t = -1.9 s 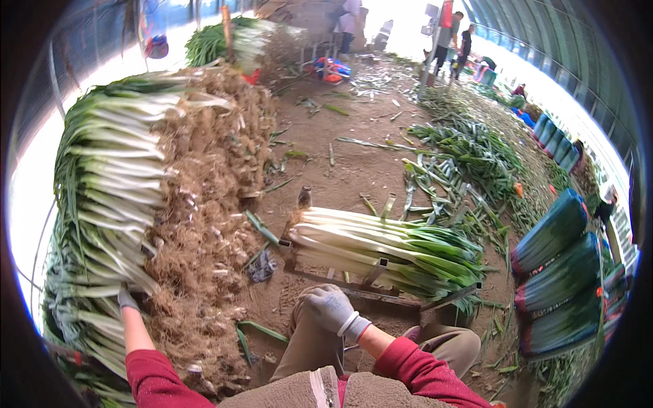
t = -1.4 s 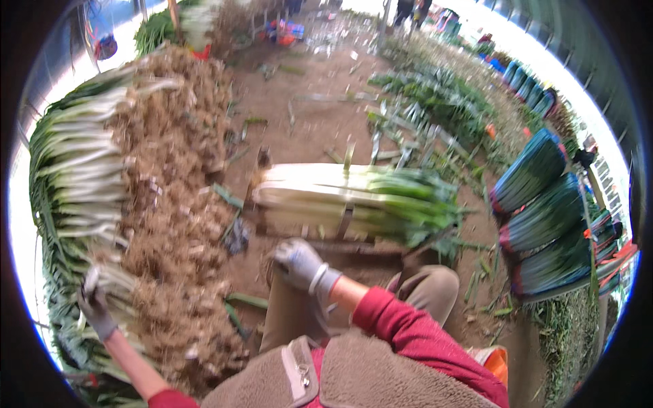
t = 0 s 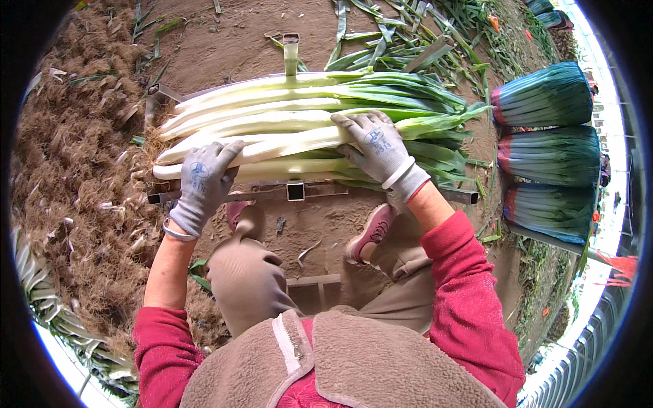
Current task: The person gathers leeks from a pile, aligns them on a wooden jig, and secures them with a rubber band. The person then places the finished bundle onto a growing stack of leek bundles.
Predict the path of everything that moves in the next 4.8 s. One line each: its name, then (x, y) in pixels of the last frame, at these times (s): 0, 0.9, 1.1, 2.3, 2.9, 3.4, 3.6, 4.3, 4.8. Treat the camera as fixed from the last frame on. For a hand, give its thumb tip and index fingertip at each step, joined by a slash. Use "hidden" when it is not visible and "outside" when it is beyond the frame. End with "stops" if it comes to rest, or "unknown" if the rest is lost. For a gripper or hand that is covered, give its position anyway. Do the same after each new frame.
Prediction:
leek with white stalk and green leaves: (306, 141) (269, 88) (279, 87) (300, 86) (284, 74) stops
thick leek with yellow-green leaves: hidden hidden hidden hidden hidden hidden (125, 346) (95, 378) (297, 144)
left hand: (234, 164)/(242, 140) (236, 95)/(239, 82) (224, 100)/(229, 84) (277, 99)/(268, 76) (181, 291)/(164, 280) (112, 349)/(113, 347) (107, 334)/(111, 333) (96, 384)/(73, 354) (254, 154)/(258, 129)
right hand: (343, 147)/(338, 117) (332, 84)/(324, 68) (361, 84)/(349, 64) (377, 80)/(381, 65) (250, 219)/(219, 204) (223, 261)/(220, 252) (213, 269)/(206, 258) (213, 275)/(204, 262) (250, 271)/(231, 246)

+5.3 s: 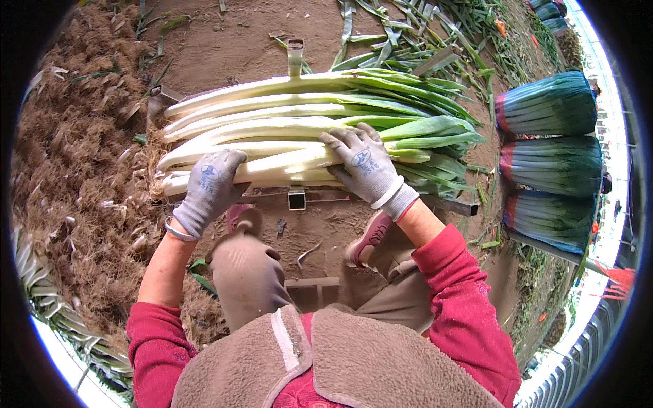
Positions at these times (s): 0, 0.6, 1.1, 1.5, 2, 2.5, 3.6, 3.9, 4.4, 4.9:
thick leek with yellow-green leaves: (304, 160) (291, 100) (271, 86) (269, 76) (278, 80) (301, 83) (293, 76) stops
left hand: (245, 182)/(244, 157) (257, 119)/(252, 94) (224, 101)/(216, 86) (219, 115)/(207, 115) (210, 110)/(201, 121) (254, 98)/(250, 69) (255, 99)/(249, 78) (256, 93)/(250, 72) (221, 220)/(216, 204) (212, 335)/(206, 325)
right hand: (334, 167)/(324, 135) (375, 107)/(362, 84) (347, 94)/(335, 67) (369, 79)/(357, 54) (350, 85)/(340, 61) (337, 88)/(332, 61) (346, 85)/(358, 61) (338, 89)/(345, 67) (330, 123)/(326, 95) (306, 152)/(291, 128)

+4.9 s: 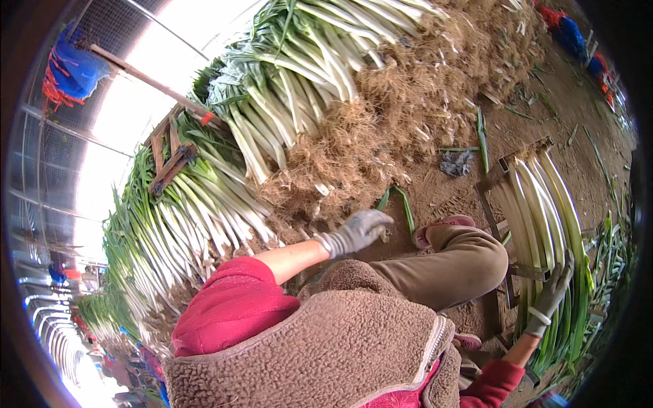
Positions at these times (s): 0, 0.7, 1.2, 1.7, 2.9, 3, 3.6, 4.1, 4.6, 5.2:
leek with white stalk and green leaves: hidden (258, 153) (235, 138) (231, 142) (554, 281) (550, 280) (543, 238) (553, 234) stops
left hand: (386, 227)/(393, 219) (260, 151)/(246, 150) (234, 129)/(245, 132) (229, 132)/(245, 124) (543, 242)/(551, 240) (537, 231)/(547, 231) (526, 217)/(539, 221) (554, 218)/(568, 214) (557, 197)/(564, 196) (549, 205)/(553, 197)
right hand: (557, 265)/(565, 250) (463, 248)/(469, 232) (452, 236)/(457, 223) (452, 229)/(456, 215) (467, 258)/(479, 235) (497, 263)/(514, 239) (562, 279)/(570, 266) (574, 279)/(576, 269) (567, 269)/(570, 263) (567, 284)/(581, 276)

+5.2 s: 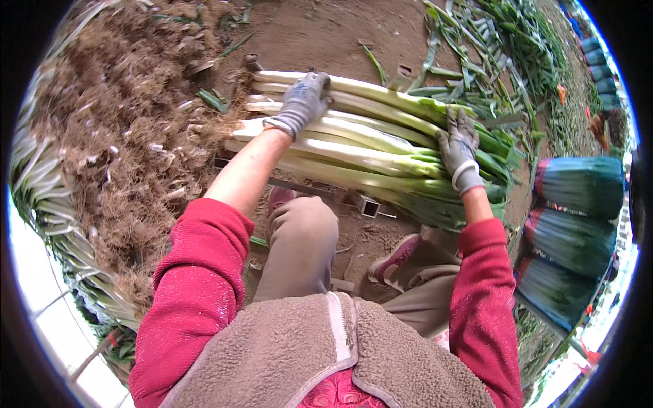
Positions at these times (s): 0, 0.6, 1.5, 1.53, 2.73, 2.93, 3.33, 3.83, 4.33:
leek with white stalk and green leaves: (367, 108) (370, 135) (383, 125) (383, 125) (360, 148) (350, 123) (363, 127) (376, 125) (376, 125)
left hand: (328, 99)/(324, 86) (340, 133)/(345, 119) (333, 109)/(335, 79) (333, 107)/(336, 78) (321, 149)/(324, 134) (311, 124)/(312, 107) (343, 95)/(334, 71) (327, 106)/(327, 79) (335, 112)/(334, 82)
right hand: (436, 133)/(446, 108) (420, 160)/(413, 135) (452, 137)/(468, 126) (452, 136)/(468, 126) (426, 177)/(422, 156) (408, 145)/(404, 127) (403, 147)/(398, 128) (451, 140)/(465, 129) (457, 133)/(467, 123)

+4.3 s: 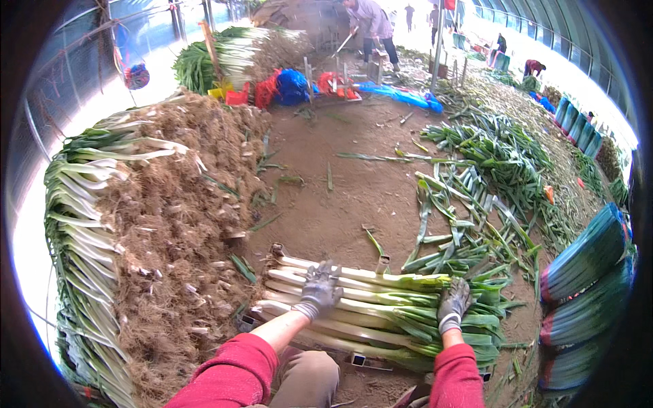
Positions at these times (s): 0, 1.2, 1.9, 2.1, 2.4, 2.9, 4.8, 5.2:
leek with long floppy leaves: hidden (88, 365) (88, 365) (88, 365) (92, 345) (82, 327) outside hidden
leek with broad blue-green leaves: hidden hidden hidden hidden hidden (117, 334) (159, 371) (159, 371)
left hand: (340, 290)/(340, 267) outside/(208, 402) (120, 370)/(113, 361) (116, 341)/(105, 323) (130, 337)/(115, 312) (107, 307)/(97, 289) unknown
right hand: (444, 290)/(453, 278) (288, 378)/(285, 370) (290, 379)/(288, 371) (287, 381)/(284, 373) (282, 384)/(277, 376) (266, 391)/(264, 383) unknown

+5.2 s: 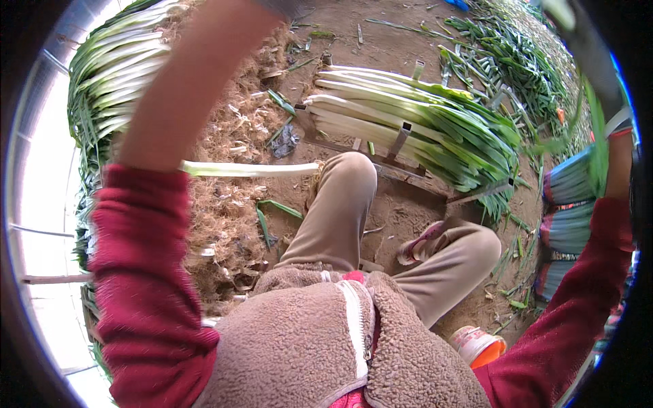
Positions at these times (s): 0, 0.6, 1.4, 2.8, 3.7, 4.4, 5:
leek with long floppy leaves: (576, 51) (381, 117) (380, 119) (392, 114) (425, 128) (423, 122) (416, 122)
left hand: outside (330, 104)/(338, 106) (352, 112)/(352, 111) (347, 100)/(352, 89) (369, 98)/(370, 87) (326, 109)/(330, 96) (386, 122)/(392, 101)
right hand: (540, 32)/outside (399, 119)/(391, 99) (381, 99)/(376, 92) (405, 129)/(399, 114) (457, 141)/(464, 130) (505, 157)/(511, 149) (465, 135)/(466, 132)

